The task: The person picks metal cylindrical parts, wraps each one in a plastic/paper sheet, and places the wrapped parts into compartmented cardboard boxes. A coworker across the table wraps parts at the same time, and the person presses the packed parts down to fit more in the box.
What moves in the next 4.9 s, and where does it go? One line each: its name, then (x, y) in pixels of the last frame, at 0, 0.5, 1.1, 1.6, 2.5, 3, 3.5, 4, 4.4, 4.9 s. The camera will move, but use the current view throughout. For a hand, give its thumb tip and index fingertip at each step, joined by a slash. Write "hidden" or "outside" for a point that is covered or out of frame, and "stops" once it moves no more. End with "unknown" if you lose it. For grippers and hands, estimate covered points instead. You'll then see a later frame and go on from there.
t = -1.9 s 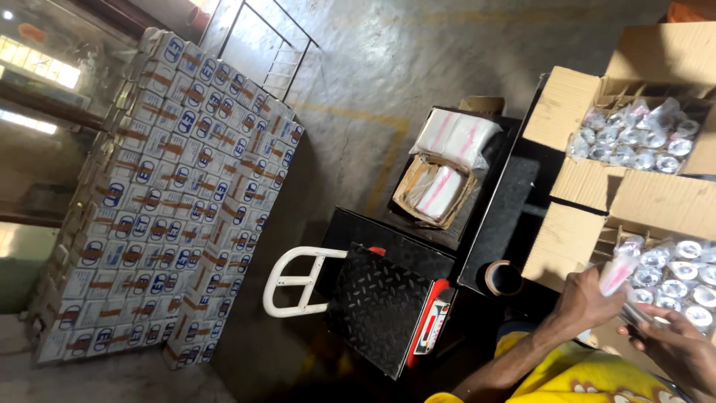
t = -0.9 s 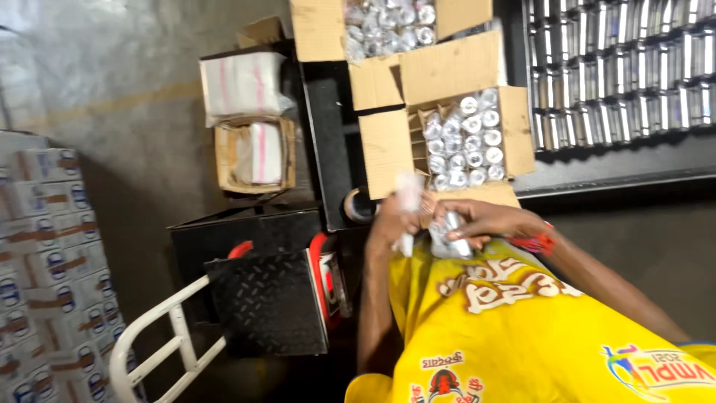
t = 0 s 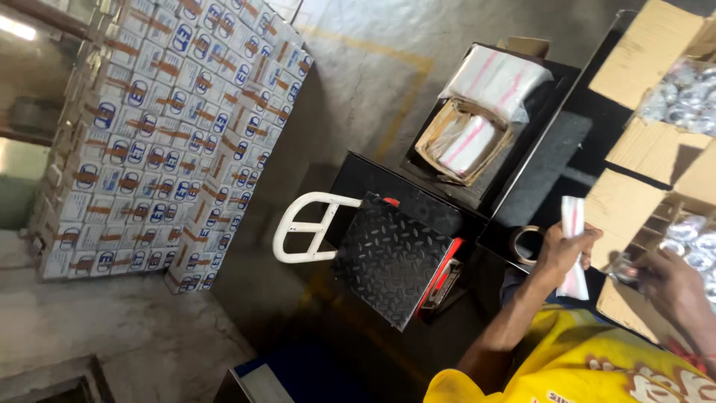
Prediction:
bundle of pink-striped plastic bags: (573, 246) (589, 257) (582, 270) (570, 267) (608, 267) (604, 256) (627, 212) (639, 246) (623, 260) (612, 257)
clear plastic bag: (624, 270) (619, 265) (621, 265) (621, 267) hidden hidden hidden hidden hidden (641, 278)
clear plastic bag: hidden hidden hidden hidden (649, 257) (692, 260) (659, 235) (659, 274) (628, 300) (632, 324)
metal cylinder: hidden hidden hidden hidden hidden hidden hidden outside (657, 296) (638, 321)
left hand: (600, 234)/(597, 234) (607, 240)/(612, 244) (605, 257)/(603, 256) (589, 250)/(588, 252) (640, 266)/(639, 252) (644, 240)/(645, 247) (650, 235)/(655, 223) (666, 254)/(655, 242) (655, 274)/(647, 269) (630, 279)/(629, 271)
right hand: (632, 272)/(631, 262) (616, 274)/(632, 258) (617, 269)/(631, 262) (617, 275)/(629, 266) (683, 249)/(678, 250) (705, 296)/outside outside outside (661, 304)/(654, 292) (654, 294)/(641, 293)

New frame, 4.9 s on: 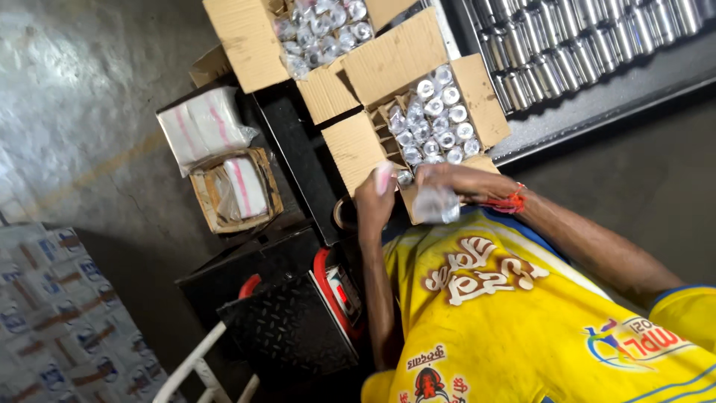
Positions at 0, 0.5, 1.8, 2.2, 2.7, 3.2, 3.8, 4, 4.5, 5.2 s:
bundle of pink-striped plastic bags: (383, 179) (346, 214) (383, 182) (348, 174) (388, 166) (397, 173) (346, 226) (346, 229) (377, 210) (389, 200)
clear plastic bag: (434, 204) (398, 172) hidden hidden hidden hidden (397, 162) (397, 162) (397, 162) hidden
metal cylinder: (434, 198) (400, 172) hidden hidden hidden hidden (397, 162) (397, 162) (397, 162) hidden
clear plastic bag: hidden hidden (401, 159) (375, 170) (413, 173) (421, 191) (388, 146) (395, 140) (388, 141) (388, 141)
metal cylinder: hidden hidden hidden hidden (556, 29) (427, 180) (398, 132) (397, 141) (388, 142) (388, 142)
left hand: (403, 182)/(399, 176) (346, 189)/(349, 188) (395, 160)/(387, 162) (360, 161)/(354, 168) (399, 156)/(390, 155) (412, 172)/(407, 169) (333, 198)/(330, 199) (331, 206)/(333, 201) (387, 188)/(388, 185) (400, 183)/(396, 175)
right hand: (420, 177)/(417, 181) (400, 167)/(386, 153) (432, 193)/(434, 179) (546, 32)/(548, 31) (549, 34)/(561, 21) (431, 187)/(428, 173) (392, 138)/(393, 139) (405, 145)/(392, 132) (406, 152)/(407, 142) (401, 172)/(401, 170)

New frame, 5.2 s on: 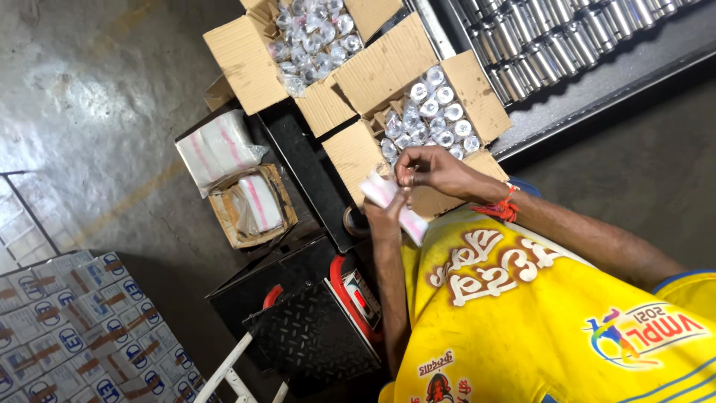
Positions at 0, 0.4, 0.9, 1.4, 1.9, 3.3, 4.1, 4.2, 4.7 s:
bundle of pink-striped plastic bags: (394, 206) (393, 209) (390, 188) (374, 209) (396, 202) (393, 197) (393, 140) (396, 140) (384, 158)
clear plastic bag: hidden (392, 194) (406, 186) (413, 188) (411, 179) (403, 181) (423, 140) (424, 134) (418, 152)
metal cylinder: hidden hidden hidden hidden hidden (415, 176) (430, 136) (430, 132) (427, 149)
left hand: (403, 189)/(398, 181) (409, 191)/(400, 184) (392, 184)/(382, 177) (377, 186)/(384, 186) (411, 181)/(398, 172) (401, 181)/(401, 175) (401, 147)/(396, 136) (403, 154)/(392, 135) (405, 154)/(387, 156)
right hand: (400, 178)/(401, 176) (399, 185)/(397, 183) (414, 170)/(414, 158) (433, 201)/(437, 195) (429, 198)/(437, 184) (412, 179)/(417, 167) (437, 132)/(432, 135) (435, 126)/(434, 128) (433, 139)/(429, 142)

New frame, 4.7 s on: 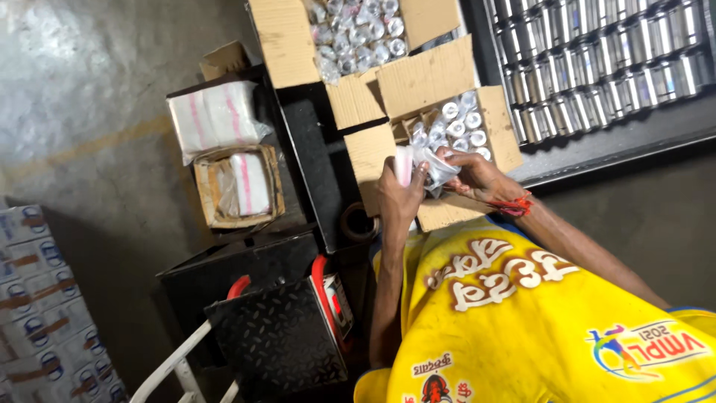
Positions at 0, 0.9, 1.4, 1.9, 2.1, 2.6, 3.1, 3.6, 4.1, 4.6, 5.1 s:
bundle of pink-striped plastic bags: (403, 167) (411, 176) (406, 178) (411, 184) (430, 200) (406, 194) (401, 182) (384, 208) (376, 217) (408, 211) (394, 200)
clear plastic bag: (434, 169) (430, 173) (429, 177) (432, 184) (414, 188) (435, 223) (426, 134) (399, 146) (406, 145) (407, 148) hidden
metal cylinder: (441, 168) (432, 173) (431, 178) (426, 175) (418, 187) (434, 214) (433, 128) (406, 144) (408, 146) (407, 148) hidden
clear plastic bag: hidden hidden hidden hidden hidden hidden hidden hidden hidden (414, 190) (449, 152)
left hand: (426, 167)/(405, 166) (426, 178)/(412, 169) (419, 184)/(405, 176) (423, 190)/(414, 179) (436, 206)/(434, 196) (420, 196)/(425, 186) (422, 170)/(405, 163) (394, 181)/(396, 188) (365, 191)/(371, 188) (423, 196)/(412, 184) (409, 178)/(411, 174)
right hand: (449, 160)/(444, 162) (425, 183)/(415, 158) (439, 188)/(435, 167) (463, 187)/(457, 166) (441, 166)/(436, 159) (432, 205)/(414, 189) (429, 128)/(428, 118) (415, 151)/(404, 139) (412, 157)/(400, 139) (418, 180)/(417, 173) (464, 180)/(469, 176)

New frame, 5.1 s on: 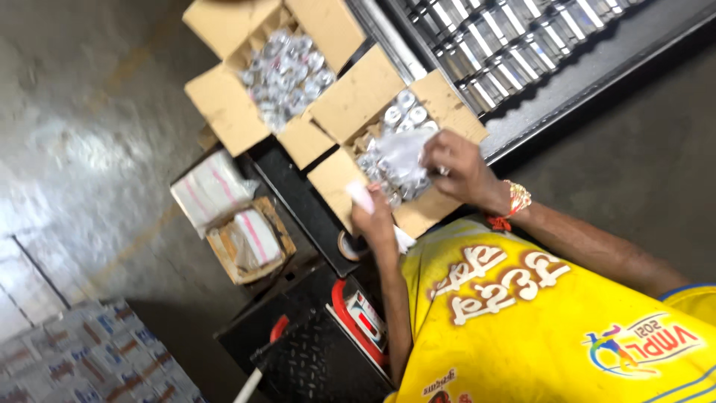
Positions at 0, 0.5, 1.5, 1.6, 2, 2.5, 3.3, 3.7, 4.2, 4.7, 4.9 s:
bundle of pink-striped plastic bags: (375, 213) (333, 170) (363, 185) (363, 180) (374, 177) (363, 173) (356, 227) (370, 226) (380, 212) (391, 203) (385, 192)
clear plastic bag: (401, 154) (358, 173) (390, 191) (388, 186) (398, 189) (436, 231) (357, 148) (359, 142) (353, 149) stops
metal cylinder: hidden hidden (481, 83) (479, 105) (400, 175) (435, 221) (363, 143) (362, 142) (353, 149) stops
left hand: (381, 188)/(383, 182) (354, 170)/(347, 170) (375, 179)/(366, 176) (376, 172)/(364, 168) (392, 171)/(387, 170) (378, 177)/(371, 169) (348, 205)/(349, 205) (360, 209)/(363, 205) (388, 196)/(381, 190) (401, 185)/(398, 176) (397, 180)/(394, 176)
right hand: (426, 175)/(427, 170) (465, 112)/(458, 107) (476, 92)/(482, 69) (473, 96)/(473, 87) (406, 180)/(405, 174) (428, 214)/(421, 213) (370, 144)/(353, 134) (367, 147)/(351, 137) (379, 183)/(379, 179) (396, 161)/(388, 165) (397, 166)/(394, 153)

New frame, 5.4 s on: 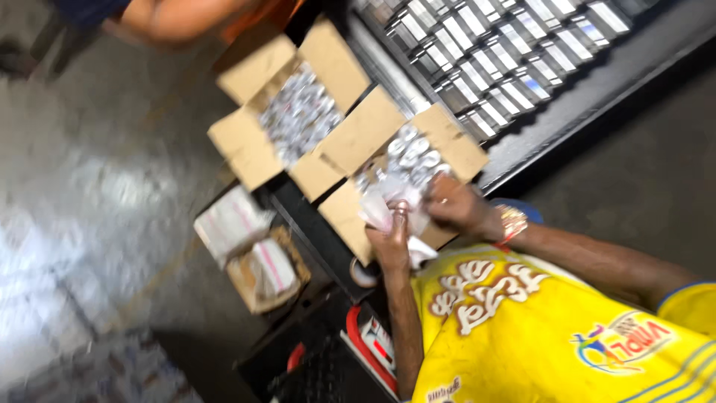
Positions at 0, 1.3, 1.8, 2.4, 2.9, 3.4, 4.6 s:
bundle of pink-striped plastic bags: (392, 227) (370, 194) (390, 247) (370, 173) (363, 268) (367, 218) (331, 213)
clear plastic bag: (399, 199) (400, 207) (419, 228) (381, 152) (377, 160) (367, 170) hidden
metal cylinder: hidden (435, 179) (421, 214) (386, 145) (383, 160) (367, 170) hidden
clear plastic bag: hidden hidden hidden hidden hidden (373, 199) (364, 211)
left hand: (393, 208)/(392, 206) (383, 189)/(375, 190) (409, 239)/(410, 236) (377, 184)/(369, 170) (351, 249)/(353, 245) (384, 212)/(373, 209) (348, 204)/(346, 211)
right hand: (427, 218)/(428, 209) (440, 169)/(427, 176) (418, 199)/(411, 194) (379, 142)/(386, 137) (384, 171)/(374, 159) (386, 200)/(384, 193) (517, 79)/(515, 74)

